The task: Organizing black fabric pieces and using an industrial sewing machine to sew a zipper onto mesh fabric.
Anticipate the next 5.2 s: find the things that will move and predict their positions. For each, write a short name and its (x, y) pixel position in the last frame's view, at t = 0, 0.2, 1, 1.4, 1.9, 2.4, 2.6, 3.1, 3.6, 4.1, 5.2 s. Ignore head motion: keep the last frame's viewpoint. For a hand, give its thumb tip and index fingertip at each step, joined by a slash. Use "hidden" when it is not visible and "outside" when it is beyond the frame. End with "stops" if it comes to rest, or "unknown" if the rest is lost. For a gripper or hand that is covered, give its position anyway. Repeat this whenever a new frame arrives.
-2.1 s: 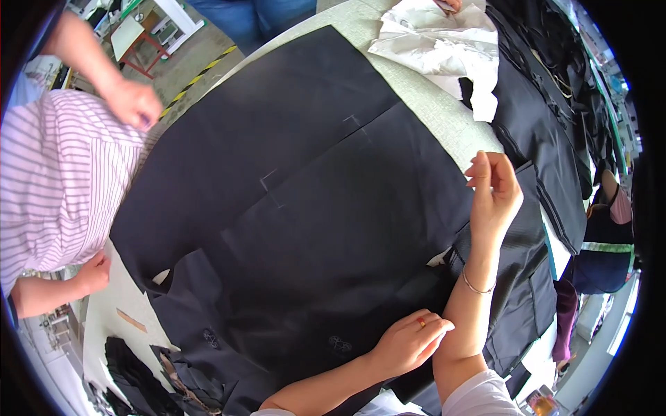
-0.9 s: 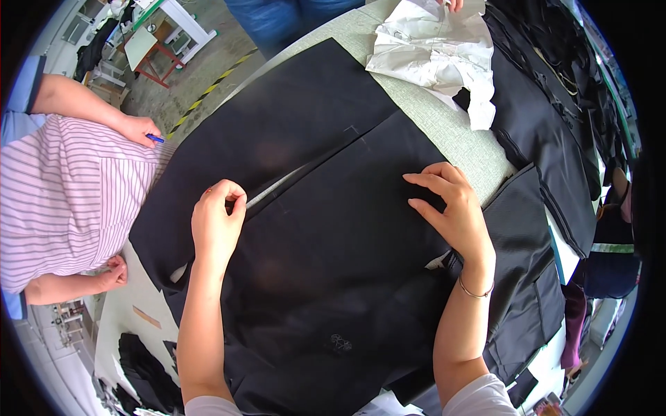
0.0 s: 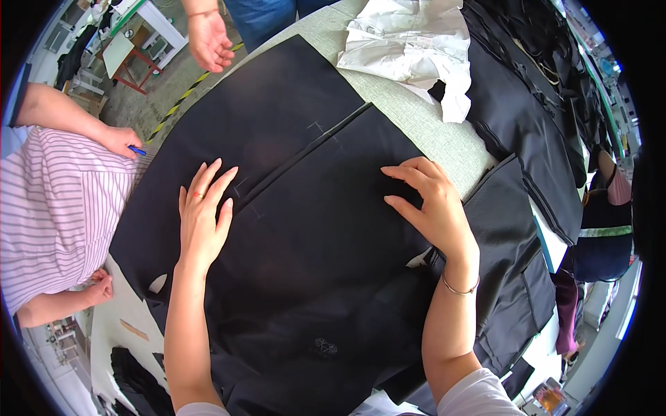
black side panel with chalk marks: (219, 140) (220, 138) (199, 183) stops
black front panel with emblem: (317, 239) (317, 239) (317, 239) (317, 239) (317, 239) (317, 239) (317, 239) (317, 239) (317, 239) (317, 239) (249, 277)
black front panel with emblem: (312, 372) (312, 372) (312, 372) (312, 372) (312, 372) (312, 372) (312, 372) (290, 401) (288, 378) (297, 400) (303, 377)
left hand: (226, 200)/(233, 169) (226, 198)/(234, 168) (139, 215)/(104, 188) (233, 399)/(215, 381) (329, 400)/(318, 387) (314, 400)/(305, 390) (317, 401)/(307, 394) (296, 408)/(293, 407) (259, 402)/(260, 397) outside (199, 347)/(186, 346)

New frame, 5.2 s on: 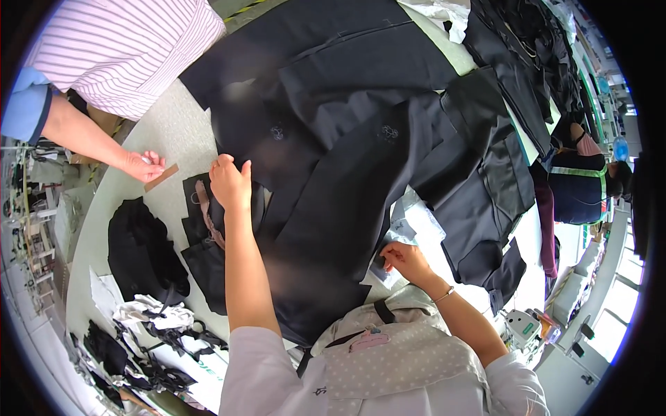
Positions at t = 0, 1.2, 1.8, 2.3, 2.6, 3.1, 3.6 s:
black front panel with emblem: (323, 94) (324, 104) (352, 169) stops
black front panel with emblem: (328, 224) (328, 224) (323, 231) (336, 233) (338, 225) (400, 207) (393, 162)
left hand: (245, 163)/(232, 160) (213, 182)/(206, 178) (280, 240)/(273, 234) (306, 238)/(302, 236) (321, 272)/(310, 244) (453, 309)/(454, 245) (315, 163)/(300, 147)
right hand: (387, 255)/(384, 256) (384, 255)/(380, 256) (385, 218)/(388, 211) (365, 222)/(370, 204) (374, 270)/(356, 264) (406, 352)/(396, 319) (478, 123)/(467, 105)

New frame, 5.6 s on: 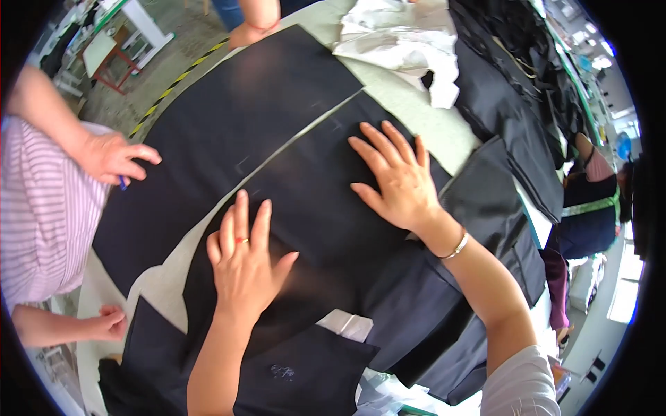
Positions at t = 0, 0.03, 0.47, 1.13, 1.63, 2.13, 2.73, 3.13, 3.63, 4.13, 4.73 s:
left hand: (290, 253)/(267, 202) (287, 253)/(265, 203) (283, 249)/(264, 201) (282, 244)/(264, 200) stops

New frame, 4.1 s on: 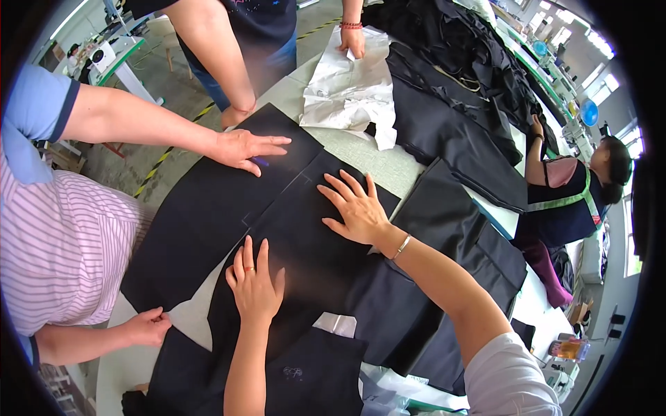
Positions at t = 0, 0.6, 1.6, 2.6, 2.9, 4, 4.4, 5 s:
left hand: (278, 271)/(263, 243) (279, 269)/(264, 242) (281, 266)/(266, 241) (280, 271)/(266, 246) (275, 269)/(254, 243) outside/(354, 412) (348, 403)/(350, 397) (214, 365)/(195, 354)

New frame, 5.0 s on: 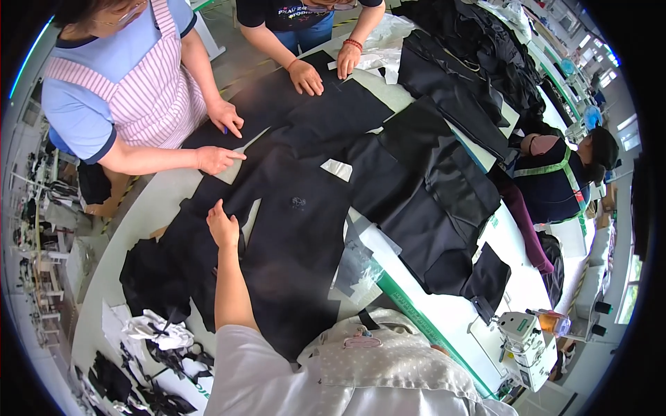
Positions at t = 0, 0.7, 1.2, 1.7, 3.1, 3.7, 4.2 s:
left hand: (230, 217)/(220, 202) (329, 307)/(337, 302) (345, 327)/(348, 324) (326, 359)/(321, 358) (315, 348)/(310, 348) (325, 331)/(320, 329) (281, 323)/(278, 320)
right hand: (426, 352)/(426, 348) (408, 356)/(406, 353) (410, 365)/(406, 363) (421, 377)/(416, 375) (377, 398)/(371, 397) (374, 386)/(367, 384) (367, 388)/(365, 388)

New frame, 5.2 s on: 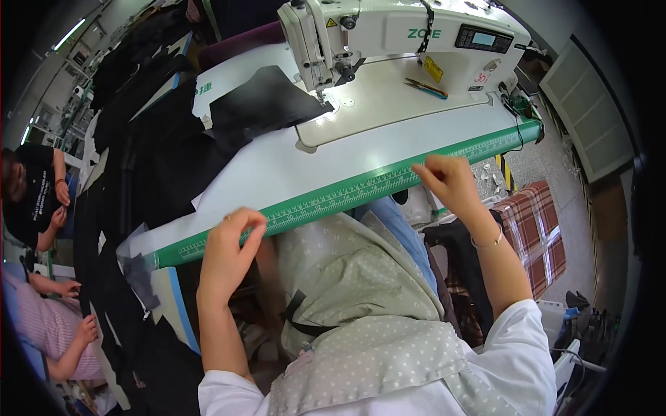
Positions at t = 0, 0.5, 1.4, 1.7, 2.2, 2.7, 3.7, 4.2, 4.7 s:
black garment with lining and zipper: (172, 161) (172, 161) (200, 143) (197, 146) (201, 142) stops
left hand: (260, 228)/(259, 225) (300, 130)/(309, 111) (310, 115)/(308, 113) (310, 118)/(308, 113) (311, 119)/(309, 115) (310, 137)/(318, 117) (316, 118)/(315, 112) (316, 121)/(316, 115) (315, 135)/(320, 116)
right hand: (415, 169)/(435, 179) (393, 120)/(407, 133) (376, 130)/(386, 130) (350, 111)/(354, 110) (350, 114)/(348, 109) (347, 122)/(353, 117) (348, 126)/(356, 123) stops

